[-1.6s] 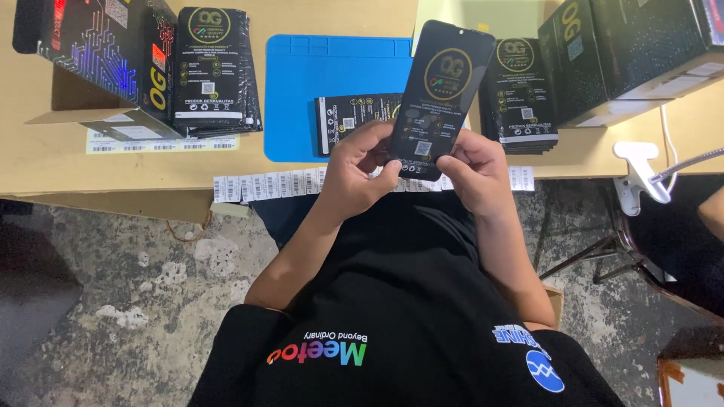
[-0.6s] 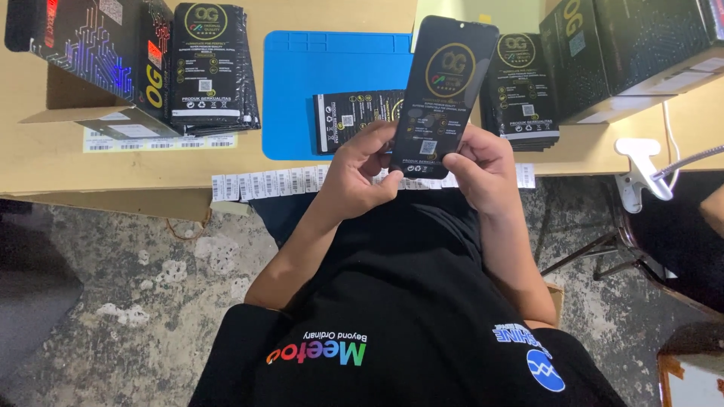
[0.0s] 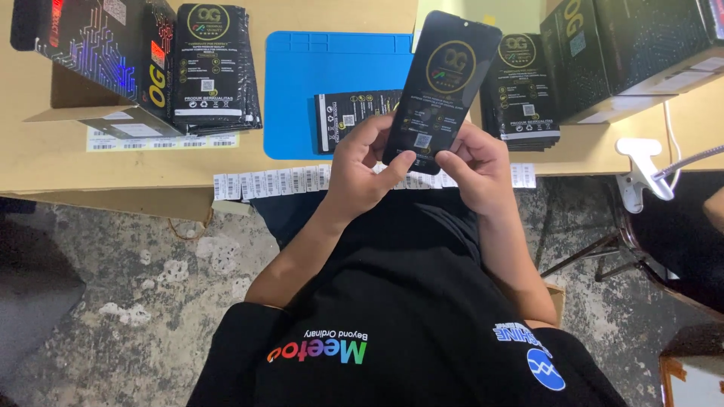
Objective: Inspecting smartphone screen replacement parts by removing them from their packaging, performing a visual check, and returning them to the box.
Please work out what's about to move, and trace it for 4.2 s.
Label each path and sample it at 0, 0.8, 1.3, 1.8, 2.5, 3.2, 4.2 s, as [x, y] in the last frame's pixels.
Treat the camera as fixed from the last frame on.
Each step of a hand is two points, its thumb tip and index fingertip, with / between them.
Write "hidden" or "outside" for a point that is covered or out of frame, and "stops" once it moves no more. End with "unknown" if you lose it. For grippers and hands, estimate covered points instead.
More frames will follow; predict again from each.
black smartphone replacement screen: [442, 93] [446, 90] [444, 91] [449, 91] [427, 108] [417, 113] [411, 108]
left hand: [414, 153]/[412, 123] [414, 166]/[411, 117] [419, 160]/[405, 106] [404, 166]/[410, 106] [412, 139]/[412, 103] [375, 122]/[404, 110] [387, 119]/[400, 102]
right hand: [446, 152]/[437, 136] [446, 150]/[436, 131] [441, 155]/[433, 145] [447, 152]/[439, 135] [429, 161]/[421, 152] [422, 164]/[409, 146] [418, 159]/[406, 142]

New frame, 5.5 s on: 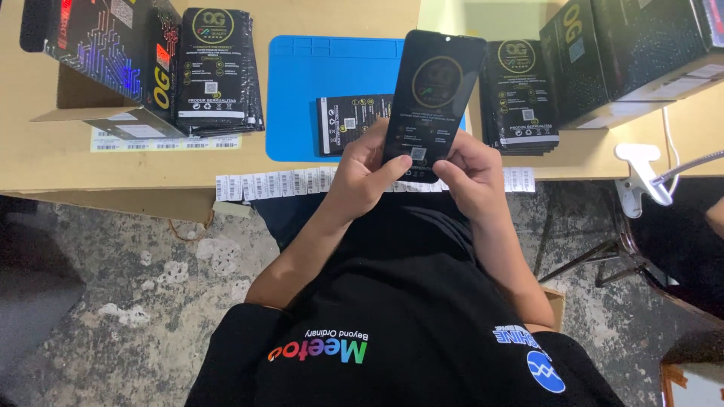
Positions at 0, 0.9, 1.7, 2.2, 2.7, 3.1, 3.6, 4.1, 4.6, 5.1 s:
black smartphone replacement screen: [433, 106] [451, 132] [461, 143] [462, 146] [463, 146] [471, 154] [466, 149] [470, 159] [456, 134] [402, 91]
left hand: [411, 159]/[420, 132] [426, 170]/[435, 152] [433, 179]/[445, 163] [432, 183]/[445, 164] [432, 181]/[447, 165] [440, 192]/[453, 175] [432, 187]/[437, 188] [439, 189]/[457, 171] [427, 175]/[437, 162] [406, 146]/[408, 120]
right hand: [440, 159]/[431, 147] [472, 146]/[457, 116] [503, 137]/[471, 153] [489, 141]/[477, 126] [525, 124]/[484, 122] [524, 134]/[514, 100] [544, 126]/[508, 92] [527, 134]/[512, 112] [538, 122]/[505, 107] [430, 162]/[415, 135]

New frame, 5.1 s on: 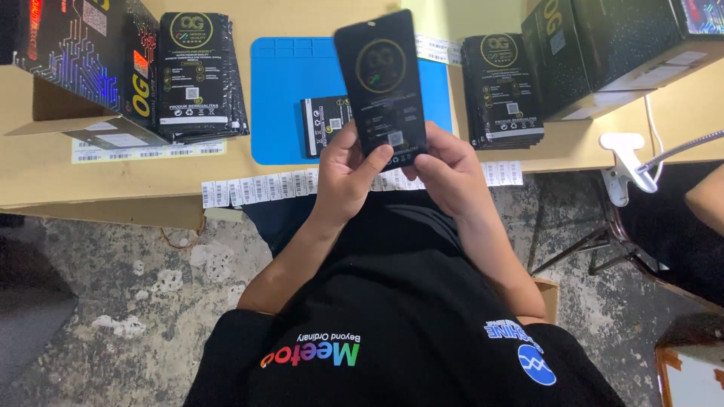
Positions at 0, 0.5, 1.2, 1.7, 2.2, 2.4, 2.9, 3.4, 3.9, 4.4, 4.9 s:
black smartphone replacement screen: [385, 90] [381, 95] [419, 115] [417, 118] [424, 113] [423, 115] [427, 114] [418, 115] stops
left hand: [391, 146]/[391, 119] [394, 147]/[391, 120] [401, 158]/[406, 137] [390, 147]/[394, 137] [399, 153]/[399, 123] [391, 149]/[399, 132] [391, 150]/[392, 114] [375, 139]/[384, 120] [389, 148]/[388, 115] [352, 133]/[390, 120] [382, 139]/[390, 120]
right hand: [416, 161]/[400, 134] [428, 139]/[406, 124] [421, 152]/[413, 128] [418, 154]/[409, 131] [423, 153]/[415, 126] [422, 157]/[415, 132] [425, 152]/[421, 123] [417, 153]/[412, 126] stops

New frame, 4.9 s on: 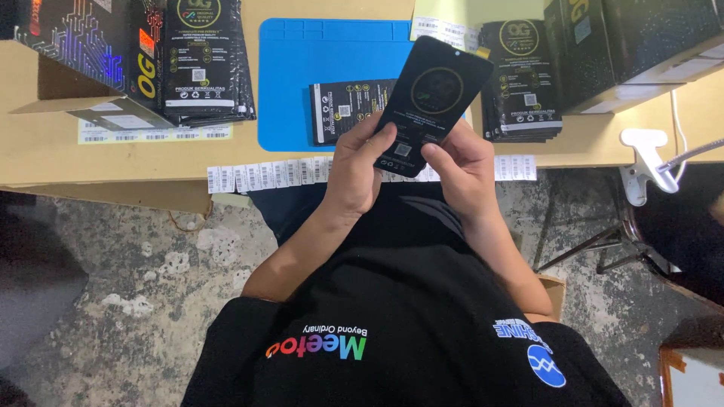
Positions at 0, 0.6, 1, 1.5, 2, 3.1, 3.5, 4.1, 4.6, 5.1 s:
black smartphone replacement screen: [429, 106] [429, 106] [420, 115] [392, 145] [417, 125] [443, 128] [438, 124] [441, 126] [447, 130] [442, 126]
left hand: [391, 128]/[400, 109] [396, 132]/[400, 104] [392, 131]/[395, 102] [358, 108]/[366, 83] [388, 136]/[398, 101] [420, 158]/[426, 135] [417, 157]/[423, 134] [419, 155]/[425, 138] [427, 160]/[432, 140] [422, 157]/[426, 136]
right hand: [432, 144]/[426, 117] [432, 144]/[426, 116] [430, 145]/[420, 120] [412, 165]/[394, 143] [431, 151]/[421, 128] [438, 137]/[433, 133] [433, 141]/[429, 132] [459, 123]/[433, 124] [449, 135]/[438, 134] [472, 126]/[439, 114]

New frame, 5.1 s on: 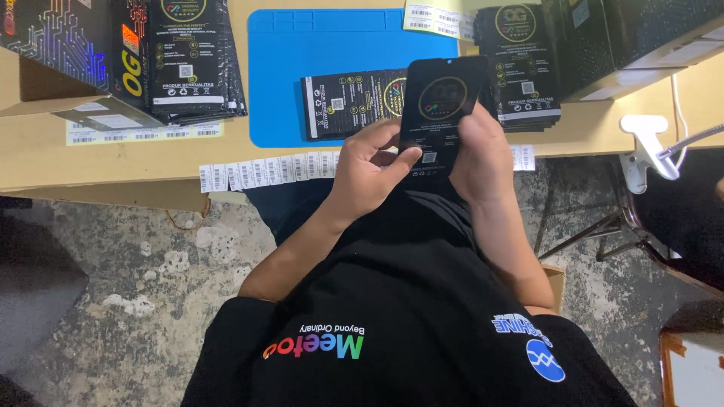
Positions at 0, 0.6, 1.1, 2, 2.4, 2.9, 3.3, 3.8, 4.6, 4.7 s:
black smartphone replacement screen: [439, 116] [442, 119] [447, 121] [444, 120] [430, 108] [433, 76] [406, 71] [379, 22] [369, 41] [376, 51]
small white barcode sticker: [528, 157] [528, 157] [528, 157] [528, 157] [528, 157] [528, 157] [528, 157] [528, 157] [528, 157] [543, 161]
left hand: [419, 149]/[422, 127] [420, 148]/[425, 124] [422, 153]/[428, 129] [420, 152]/[426, 131] [410, 137]/[408, 103] [432, 150]/[421, 81] [376, 128]/[377, 74] [384, 135]/[360, 20] [375, 131]/[363, 44] [378, 137]/[371, 51]
right hand: [469, 116]/[436, 104] [489, 99]/[444, 96] [471, 111]/[447, 112] [498, 96]/[452, 87] [451, 119]/[440, 87] [432, 124]/[443, 68] [422, 147]/[420, 116] [396, 186]/[387, 181] [528, 153]/[513, 148] [546, 157]/[540, 166]

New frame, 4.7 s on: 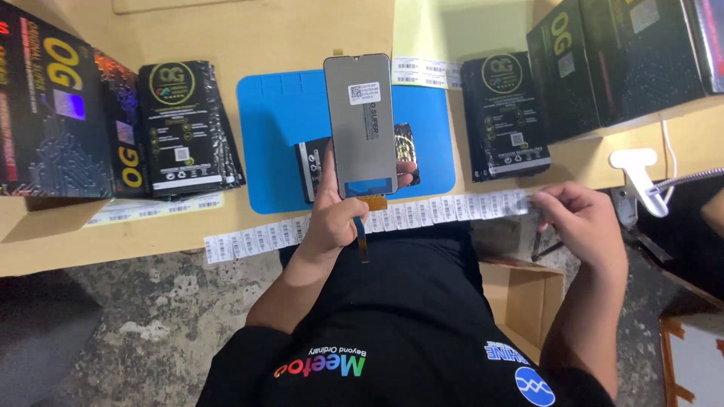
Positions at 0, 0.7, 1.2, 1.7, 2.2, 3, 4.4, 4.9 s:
black smartphone replacement screen: [361, 127] [372, 138] [375, 144] [393, 159] [390, 169] [390, 171] [360, 177] [345, 146]
small white barcode sticker: [532, 202] [532, 205] [552, 197] [394, 194] [377, 206] [380, 207] [347, 188] [341, 156]
left hand: [369, 209]/[356, 126] [374, 230]/[366, 140] [372, 225]/[365, 137] [381, 222]/[363, 164] [385, 227]/[375, 175] [381, 229]/[373, 180] [363, 228]/[365, 184] [344, 209]/[343, 151]
right hand: [535, 199]/[529, 206] [532, 200]/[527, 205] [548, 203]/[549, 208] [378, 189]/[407, 187] [362, 200]/[395, 206] [364, 201]/[395, 207] [411, 211]/[456, 138] [477, 287]/[423, 235]

